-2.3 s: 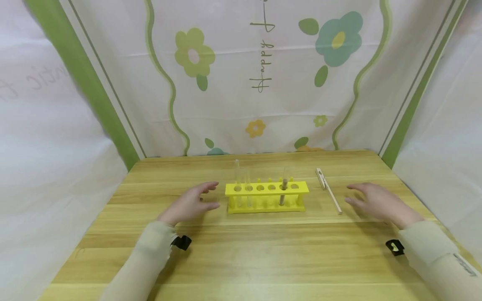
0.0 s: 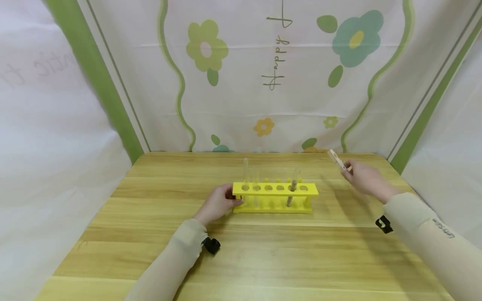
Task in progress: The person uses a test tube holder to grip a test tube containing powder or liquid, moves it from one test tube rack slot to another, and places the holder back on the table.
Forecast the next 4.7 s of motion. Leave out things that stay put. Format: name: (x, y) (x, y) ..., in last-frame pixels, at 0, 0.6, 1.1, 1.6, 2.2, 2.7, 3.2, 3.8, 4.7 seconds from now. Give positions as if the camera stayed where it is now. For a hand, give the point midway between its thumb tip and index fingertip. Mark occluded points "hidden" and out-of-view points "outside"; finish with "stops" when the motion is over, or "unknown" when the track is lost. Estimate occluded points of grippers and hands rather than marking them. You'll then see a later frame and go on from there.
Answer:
wooden test tube holder: (343, 166) (333, 155) (323, 163) (315, 167) (315, 169) (315, 172) (312, 177) (310, 184) (308, 186)
right hand: (344, 172) (337, 159) (330, 165) (322, 167) (321, 169) (320, 173) (318, 178) (317, 186) (315, 189)

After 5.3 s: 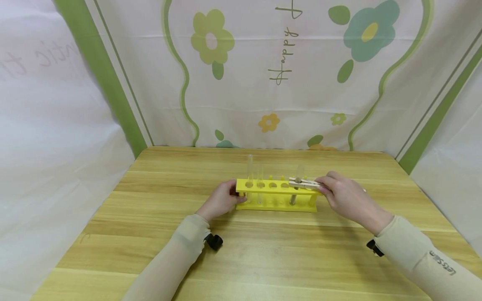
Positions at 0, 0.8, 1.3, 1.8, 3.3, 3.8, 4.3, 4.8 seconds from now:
wooden test tube holder: (313, 184) (315, 182) (316, 179) (318, 172) (313, 160) (308, 164) (308, 166) (306, 169)
glass test tube with gray powder: (297, 184) (298, 182) (299, 179) (302, 171) (293, 163) (290, 166) stops
right hand: (319, 188) (320, 187) (322, 182) (326, 174) (320, 161) (316, 165) (314, 167) (312, 171)

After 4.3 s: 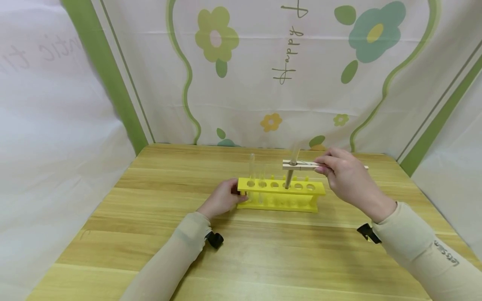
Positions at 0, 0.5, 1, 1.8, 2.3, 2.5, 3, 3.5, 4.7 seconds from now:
wooden test tube holder: (310, 166) (309, 169) (306, 174) (303, 180) (303, 182) (302, 182) (302, 182) (302, 182) (307, 172)
glass test tube with gray powder: (292, 167) (291, 169) (289, 175) (287, 181) stops
right hand: (317, 168) (315, 171) (313, 176) (310, 183) (309, 185) (309, 185) (308, 185) (308, 185) (313, 173)

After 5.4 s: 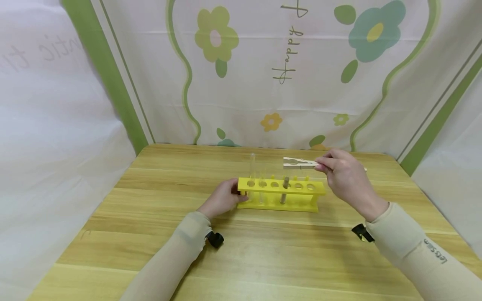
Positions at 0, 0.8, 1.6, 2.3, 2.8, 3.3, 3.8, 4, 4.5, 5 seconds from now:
wooden test tube holder: (311, 164) (322, 152) (344, 152) (358, 162) (359, 177) (358, 183) (355, 184) stops
right hand: (317, 164) (331, 154) (349, 158) (362, 166) (364, 184) (362, 188) (357, 193) stops

